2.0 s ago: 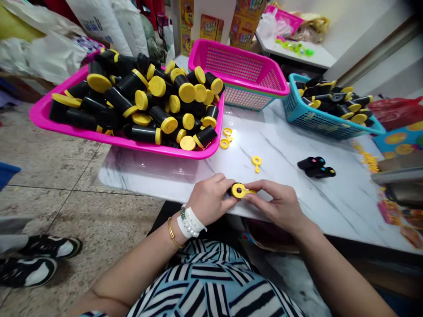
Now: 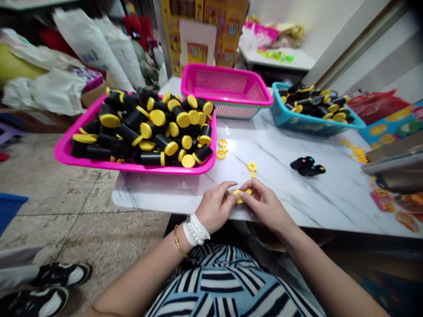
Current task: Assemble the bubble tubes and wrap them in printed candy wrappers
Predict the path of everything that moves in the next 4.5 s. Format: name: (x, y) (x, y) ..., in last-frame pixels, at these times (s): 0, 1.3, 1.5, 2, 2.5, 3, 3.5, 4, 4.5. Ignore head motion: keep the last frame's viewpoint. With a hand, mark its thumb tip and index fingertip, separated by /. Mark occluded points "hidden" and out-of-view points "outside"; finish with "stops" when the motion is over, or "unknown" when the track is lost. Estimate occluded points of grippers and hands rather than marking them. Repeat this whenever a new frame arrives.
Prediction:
black tube with purple insert: (235, 196) (232, 203) (207, 181) hidden hidden hidden hidden hidden hidden
black tube with yellow insert: (318, 170) (318, 170) (318, 170) (318, 170) (322, 174) (326, 177) (233, 194) (235, 194) (227, 194)
yellow flip lid: (239, 195) (237, 200) (212, 178) hidden hidden hidden hidden hidden hidden
yellow flip lid: (252, 167) (252, 167) (252, 167) (252, 167) (252, 167) (252, 167) (252, 167) (256, 185) (235, 192)
left hand: (241, 197)/(240, 190) (239, 211)/(237, 201) (214, 185)/(214, 167) (199, 147)/(193, 115) (230, 198)/(235, 190) (231, 199)/(235, 190) (234, 197)/(239, 187) (235, 197)/(238, 188) (232, 195)/(236, 185)
right hand: (238, 191)/(243, 192) (240, 196)/(234, 193) (256, 198)/(250, 196) (262, 177)/(259, 178) (294, 165)/(296, 155) (318, 177)/(323, 172) (249, 191)/(245, 176) (258, 192)/(249, 187) (239, 193)/(241, 189)

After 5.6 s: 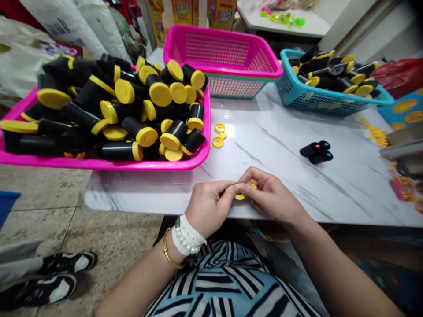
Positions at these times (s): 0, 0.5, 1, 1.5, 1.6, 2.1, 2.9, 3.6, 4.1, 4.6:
black tube with yellow insert: (235, 193) (234, 191) (235, 193) (236, 193) (233, 191) (236, 196) (234, 194) (103, 20) hidden hidden
yellow flip lid: (240, 193) (240, 190) (240, 191) (240, 192) (238, 190) (242, 194) (239, 190) (124, 29) hidden hidden
left hand: (240, 188)/(243, 193) (239, 197)/(242, 190) (239, 198)/(241, 193) (251, 201)/(241, 196) (249, 197)/(241, 197) (247, 203)/(242, 182) (238, 201)/(237, 195) (237, 203)/(233, 182) (239, 200)/(239, 185) (242, 201)/(244, 187)
right hand: (236, 184)/(242, 187) (243, 184)/(247, 184) (242, 184)/(247, 184) (242, 186)/(248, 189) (242, 186)/(248, 190) (244, 188)/(244, 186) (237, 201)/(240, 192) (116, 42)/(124, 27) (251, 120)/(244, 119) (321, 153)/(331, 149)

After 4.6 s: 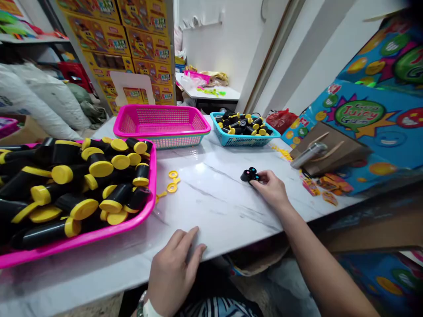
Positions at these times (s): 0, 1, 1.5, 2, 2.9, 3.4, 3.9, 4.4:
black tube with blue insert: (255, 179) (188, 234) (196, 233) (196, 236) (196, 237) (199, 234) (183, 181) (73, 184)
yellow flip lid: (172, 188) (182, 194) (206, 263) (202, 231) (204, 232) (206, 228) (200, 177) (91, 184)
left hand: (201, 245)/(201, 229) (185, 243)/(187, 229) (192, 240)/(193, 228) (194, 242)/(196, 233) (200, 242)/(195, 225) (198, 240)/(197, 235) (210, 255)/(188, 216) (201, 248)/(192, 226)
right hand: (256, 180)/(262, 175) (186, 209)/(183, 193) (215, 258)/(203, 260) (191, 231)/(199, 229) (195, 229)/(198, 225) (183, 236)/(191, 226) (169, 200)/(171, 187) (145, 175)/(142, 173)

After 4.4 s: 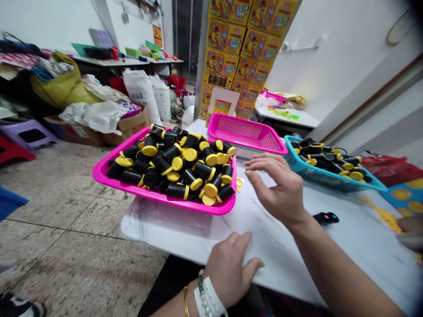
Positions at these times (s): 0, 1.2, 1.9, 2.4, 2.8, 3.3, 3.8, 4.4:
black tube with pink insert: (322, 218) (328, 213) (294, 249) (289, 249) (291, 250) (294, 250) (293, 254) (286, 228)
yellow flip lid: (239, 182) (317, 292) (314, 253) (293, 249) (295, 249) (293, 249) (295, 251) (290, 224)
left hand: (259, 263)/(253, 235) (331, 229)/(310, 196) (291, 257)/(291, 246) (290, 256)/(289, 248) (302, 265)/(294, 257) (295, 242)/(296, 250) (305, 265)/(290, 252) (299, 277)/(274, 229)
right hand: (245, 172)/(243, 170) (331, 306)/(323, 293) (323, 253)/(318, 244) (304, 245)/(306, 249) (299, 243)/(305, 248) (295, 242)/(301, 247) (299, 248)/(299, 250) (288, 228)/(288, 222)

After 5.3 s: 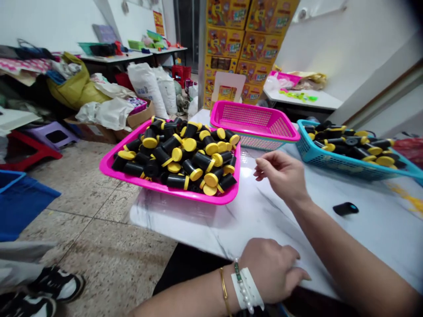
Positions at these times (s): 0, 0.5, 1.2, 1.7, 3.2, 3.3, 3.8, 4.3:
black tube with blue insert: (346, 209) (346, 209) (343, 202) (284, 231) (282, 238) (282, 239) (287, 237) (282, 238)
yellow flip lid: hidden (264, 207) (357, 235) (347, 230) (291, 236) (290, 237) (294, 237) (291, 239)
left hand: (309, 278)/(292, 258) (299, 272)/(291, 268) (357, 216)/(341, 193) (295, 243)/(293, 227) (308, 248)/(281, 239) (307, 247)/(281, 240) (300, 235)/(288, 240) (297, 252)/(289, 233)
right hand: (251, 162)/(250, 166) (270, 209)/(270, 211) (360, 243)/(354, 233) (343, 234)/(337, 225) (291, 235)/(290, 235) (290, 234)/(289, 234) (289, 229)/(287, 229) (298, 233)/(295, 231)

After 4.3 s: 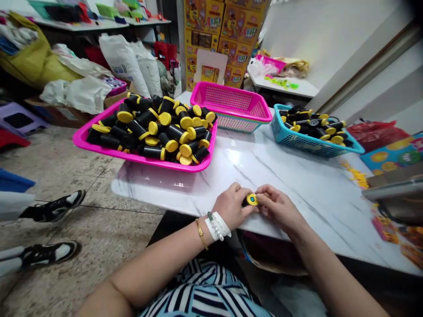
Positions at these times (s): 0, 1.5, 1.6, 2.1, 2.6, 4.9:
black tube with blue insert: (247, 202) (222, 186) (222, 186) (223, 188) (225, 189) (220, 187)
yellow flip lid: (252, 200) (223, 184) stops
left hand: (257, 211)/(253, 198) (227, 193)/(224, 192) (227, 193)/(224, 192) (227, 191)/(224, 190) (233, 193)/(223, 190) (224, 209)/(216, 175)
right hand: (258, 195)/(258, 196) (252, 130)/(248, 132) (249, 131)/(247, 131) (245, 130)/(244, 132) (316, 265)/(318, 263) (235, 252)/(239, 251)

